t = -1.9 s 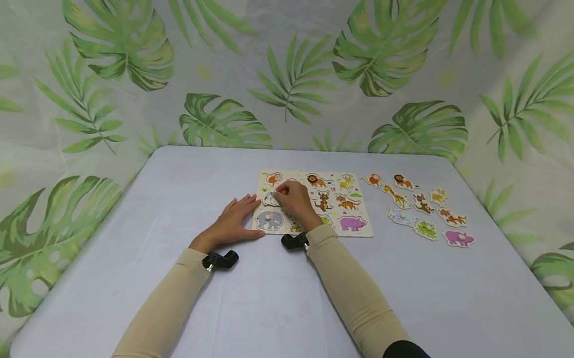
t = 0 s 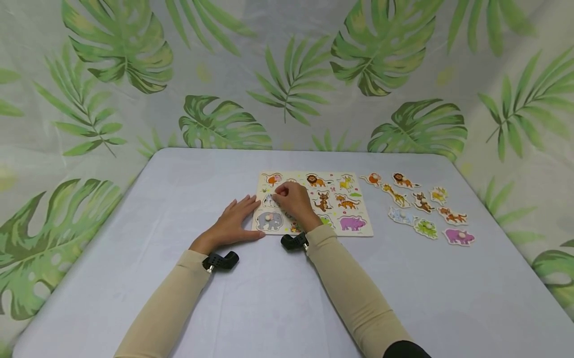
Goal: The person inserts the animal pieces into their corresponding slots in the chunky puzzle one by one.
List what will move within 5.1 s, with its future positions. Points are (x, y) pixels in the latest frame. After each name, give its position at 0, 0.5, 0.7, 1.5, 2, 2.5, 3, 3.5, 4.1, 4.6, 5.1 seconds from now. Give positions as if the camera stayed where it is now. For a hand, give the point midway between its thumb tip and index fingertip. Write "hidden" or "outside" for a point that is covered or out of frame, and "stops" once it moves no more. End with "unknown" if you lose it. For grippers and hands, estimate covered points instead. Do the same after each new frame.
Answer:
right hand: (279, 194) (280, 191) (280, 188) (307, 177) (332, 169) (351, 164) (364, 161) (373, 162) (378, 169) stops

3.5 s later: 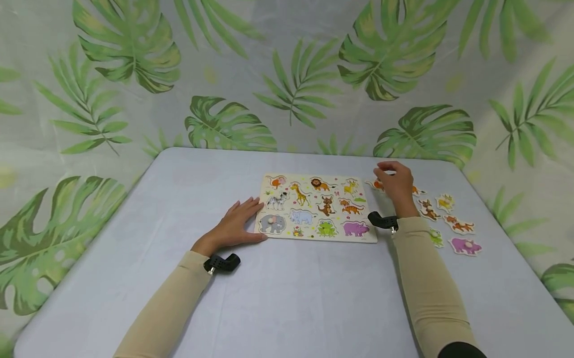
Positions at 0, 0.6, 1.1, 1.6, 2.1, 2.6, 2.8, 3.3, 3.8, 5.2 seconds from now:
right hand: (379, 166) (384, 174) (384, 176) (383, 178) (383, 180) (383, 180) (382, 181) (382, 181) (382, 181) (380, 175)

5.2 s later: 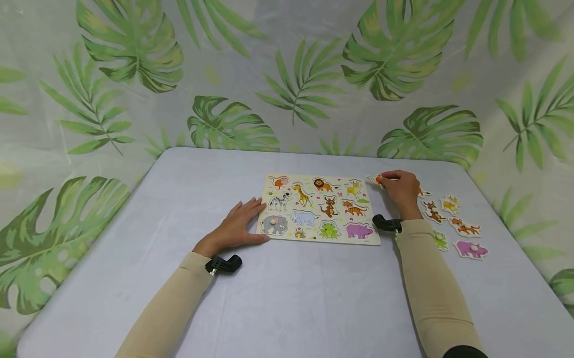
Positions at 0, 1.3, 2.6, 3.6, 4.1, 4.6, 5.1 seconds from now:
orange flamingo puzzle piece: (379, 180) (366, 170) (342, 174) (328, 178) (317, 178) (310, 179) (301, 180)
right hand: (384, 176) (370, 166) (346, 170) (330, 174) (321, 174) (313, 175) (305, 177)

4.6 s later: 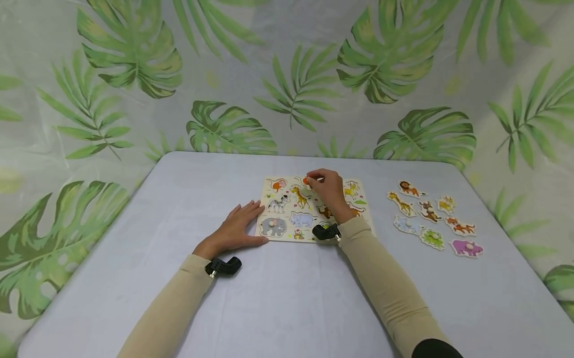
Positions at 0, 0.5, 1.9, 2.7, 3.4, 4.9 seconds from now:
orange flamingo puzzle piece: (307, 181) (299, 181) (282, 182) (277, 183) stops
right hand: (310, 177) (302, 179) (285, 180) (282, 181) stops

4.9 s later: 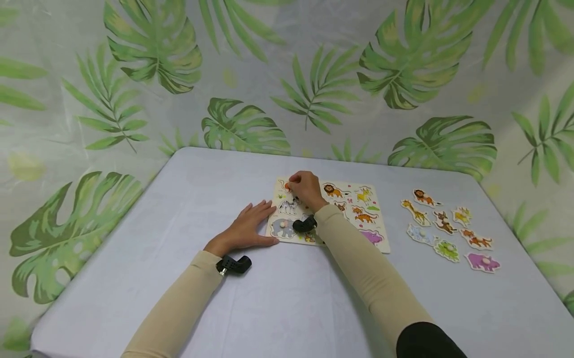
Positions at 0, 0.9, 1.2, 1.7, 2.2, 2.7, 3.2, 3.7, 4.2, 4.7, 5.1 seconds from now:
right hand: (292, 183) (298, 181) (302, 179) (311, 178) (328, 177) (346, 176) (369, 171) (392, 167) (416, 169) (425, 174) (430, 178)

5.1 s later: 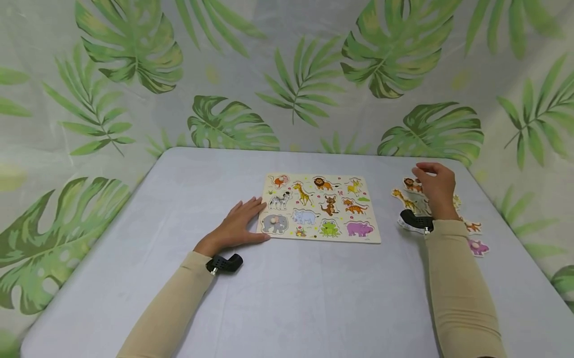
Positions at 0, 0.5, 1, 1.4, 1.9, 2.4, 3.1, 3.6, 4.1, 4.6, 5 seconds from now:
right hand: (417, 167) (419, 174) (418, 179) (416, 179) (417, 180) (418, 182) (416, 183) (416, 182) (417, 182) (418, 181) (414, 176)

